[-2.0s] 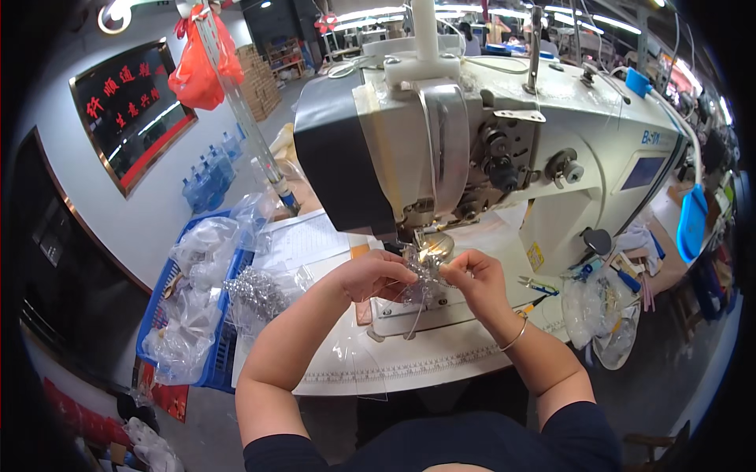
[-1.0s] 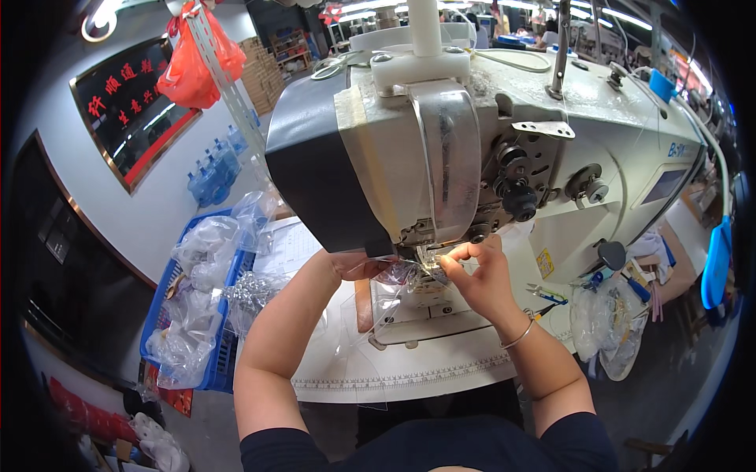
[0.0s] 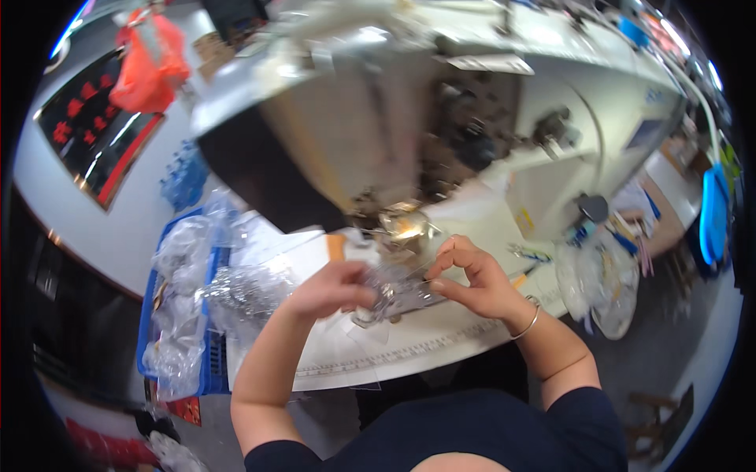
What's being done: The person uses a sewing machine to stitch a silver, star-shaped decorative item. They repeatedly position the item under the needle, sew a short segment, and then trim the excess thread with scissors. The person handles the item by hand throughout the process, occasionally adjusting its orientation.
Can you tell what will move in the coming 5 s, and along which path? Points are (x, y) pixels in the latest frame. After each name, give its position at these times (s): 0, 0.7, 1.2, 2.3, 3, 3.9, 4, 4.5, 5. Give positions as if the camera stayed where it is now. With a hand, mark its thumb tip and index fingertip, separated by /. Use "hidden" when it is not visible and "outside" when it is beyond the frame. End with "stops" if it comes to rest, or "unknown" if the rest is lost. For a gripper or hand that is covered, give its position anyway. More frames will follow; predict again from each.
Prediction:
silver star ornament on clear plastic strap: (396, 293) (409, 337) (409, 342) (421, 372) (419, 354) (412, 357) (410, 357) (404, 343) (413, 344)
blue and green thread snips: (530, 253) (523, 249) (464, 327) (441, 355) (453, 332) (446, 344) (445, 331) (427, 319) (428, 303)
left hand: (370, 300)/(378, 288) (382, 347)/(392, 343) (394, 352)/(402, 350) (399, 371)/(405, 367) (390, 342)/(392, 330) (408, 363)/(410, 345) (406, 363)/(407, 346) (382, 338)/(398, 323) (382, 334)/(403, 318)
right hand: (442, 277)/(439, 267) (535, 257)/(531, 247) (473, 323)/(465, 310) (448, 360)/(442, 348) (436, 351)/(428, 337) (425, 340)/(416, 317) (424, 333)/(419, 301) (403, 335)/(406, 310) (404, 323)/(413, 316)

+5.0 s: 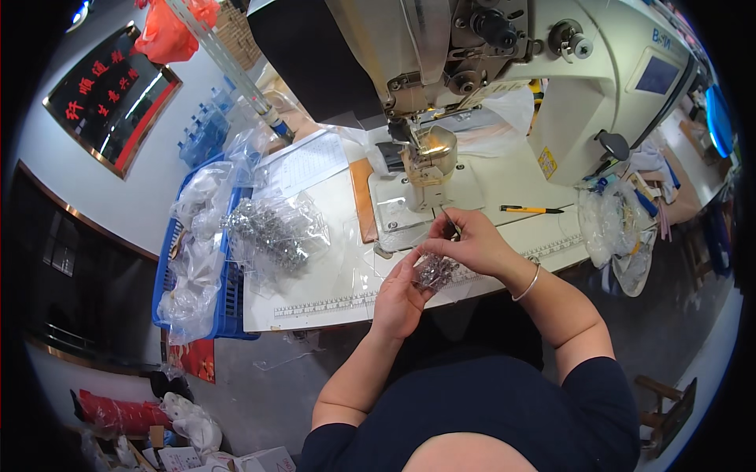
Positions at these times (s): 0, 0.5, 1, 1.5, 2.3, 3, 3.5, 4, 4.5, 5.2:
silver star ornament on clear plastic strap: (435, 271) (436, 271) (419, 256) (429, 262) (431, 270) (432, 272) (431, 270) (410, 267) (413, 266) (425, 273)
blue and green thread snips: (451, 225) (448, 227) (460, 219) (445, 246) (439, 229) (438, 231) (451, 235) (472, 224) (476, 224) (450, 238)
left hand: (404, 260)/(425, 246) (406, 264)/(426, 248) (409, 266)/(397, 242) (426, 273)/(412, 246) (403, 268)/(419, 247) (410, 271)/(419, 250) (427, 279)/(416, 251) (403, 274)/(389, 248) (407, 274)/(392, 249) (422, 277)/(414, 265)
right hand: (427, 246)/(436, 241) (426, 246)/(433, 240) (456, 222)/(455, 220) (429, 262)/(422, 236) (419, 249)/(427, 243) (419, 249)/(426, 243) (430, 247)/(430, 246) (464, 250)/(460, 243) (466, 248)/(462, 239) (429, 259)/(435, 251)

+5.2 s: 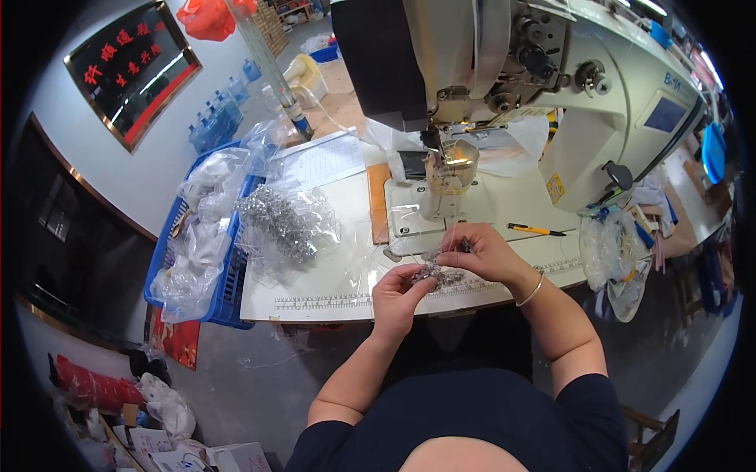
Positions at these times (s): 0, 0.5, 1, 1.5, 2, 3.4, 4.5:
silver star ornament on clear plastic strap: (435, 277) (429, 242) (450, 269) (473, 239) (443, 189) (439, 172) (456, 232)
blue and green thread snips: (463, 245) (480, 272) (480, 263) (513, 238) (490, 172) (480, 165) (534, 197)
left hand: (431, 281)/(424, 269) (427, 265)/(434, 256) (440, 280)/(440, 263) (464, 256)/(476, 228) (420, 177)/(425, 169) (427, 102)/(425, 104) (439, 248)/(448, 226)
right hand: (441, 263)/(447, 257) (449, 267)/(443, 255) (455, 252)/(457, 257) (488, 233)/(493, 235) (460, 169)/(466, 177) (456, 158)/(462, 163) (509, 195)/(503, 198)

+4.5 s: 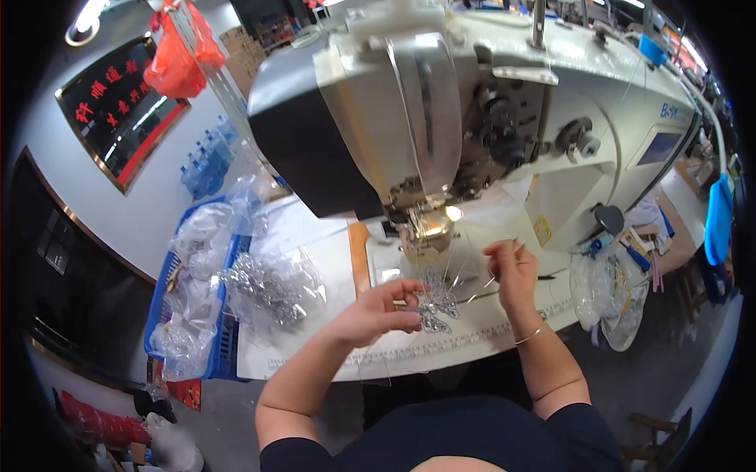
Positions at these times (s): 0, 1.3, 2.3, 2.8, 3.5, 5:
silver star ornament on clear plastic strap: (435, 301) (443, 348) (424, 356) (406, 342) (240, 276) hidden
blue and green thread snips: (517, 251) (455, 341) (445, 359) (493, 317) (499, 303) (504, 303)
left hand: (417, 320)/(427, 293) (431, 362)/(432, 339) (407, 359)/(406, 362) (394, 341)/(386, 329) (243, 281)/(234, 272) (364, 347)/(349, 322)
right hand: (491, 253)/(486, 255) (462, 347)/(463, 338) (453, 366)/(450, 357) (482, 319)/(485, 310) (492, 307)/(494, 298) (369, 337)/(373, 320)

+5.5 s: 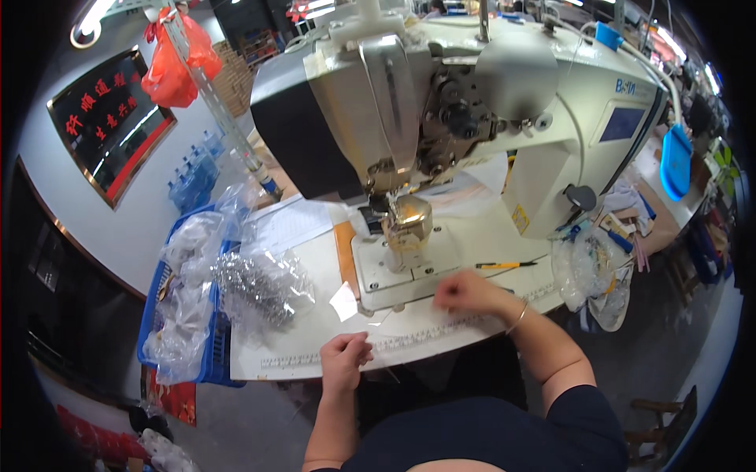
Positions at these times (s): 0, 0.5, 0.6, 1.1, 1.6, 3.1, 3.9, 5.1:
clear plastic strap: (359, 319) (333, 320) (339, 315) (390, 342) (393, 354) (405, 340) (409, 346) (401, 346)
silver star ornament: hidden hidden hidden (457, 263) (404, 329) (414, 310) (409, 310) (404, 316)
left hand: (361, 337)/(365, 334) (335, 340)/(335, 337) (340, 331)/(340, 329) (368, 329)/(374, 322) (386, 338)/(395, 333) (398, 318)/(405, 310) (395, 320)/(395, 313) (397, 323)/(391, 317)
right hand: (436, 305)/(440, 305) (448, 184)/(449, 184) (461, 182)/(461, 182) (482, 266)/(470, 264) (435, 345)/(423, 335) (411, 306)/(410, 312) (415, 324)/(411, 308) (413, 335)/(408, 314)

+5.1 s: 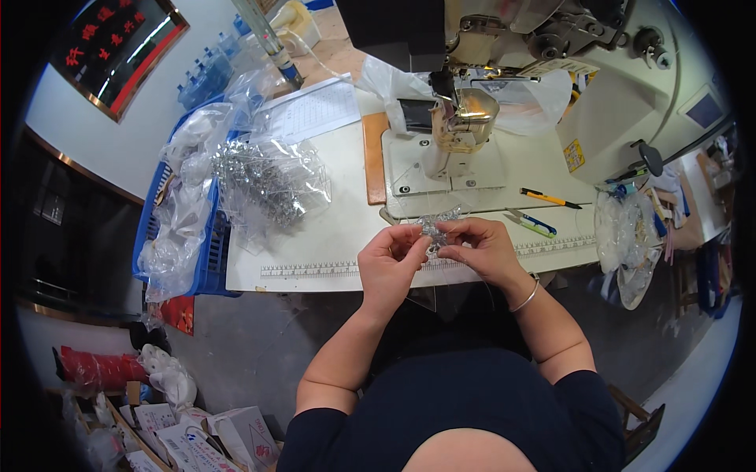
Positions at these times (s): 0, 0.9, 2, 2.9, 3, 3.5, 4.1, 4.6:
clear plastic strap: (430, 269) (437, 269) (421, 266) (459, 265) (463, 268) (432, 210) (392, 161) (394, 144)
silver star ornament: (435, 232) (432, 239) (423, 248) (473, 211) (470, 208) (452, 162) (442, 137) (437, 125)
left hand: (427, 240)/(420, 231) (426, 245)/(415, 223) (418, 245)/(414, 232) (401, 264)/(466, 194) (436, 298)/(467, 189) (446, 170)/(451, 158) (433, 119)/(443, 128) (426, 109)/(426, 107)
right hand: (441, 256)/(439, 230) (445, 263)/(439, 236) (458, 223)/(494, 185) (494, 203)/(506, 205) (493, 203)/(507, 207) (479, 161)/(491, 170) (472, 131)/(482, 142) (467, 112)/(471, 122)

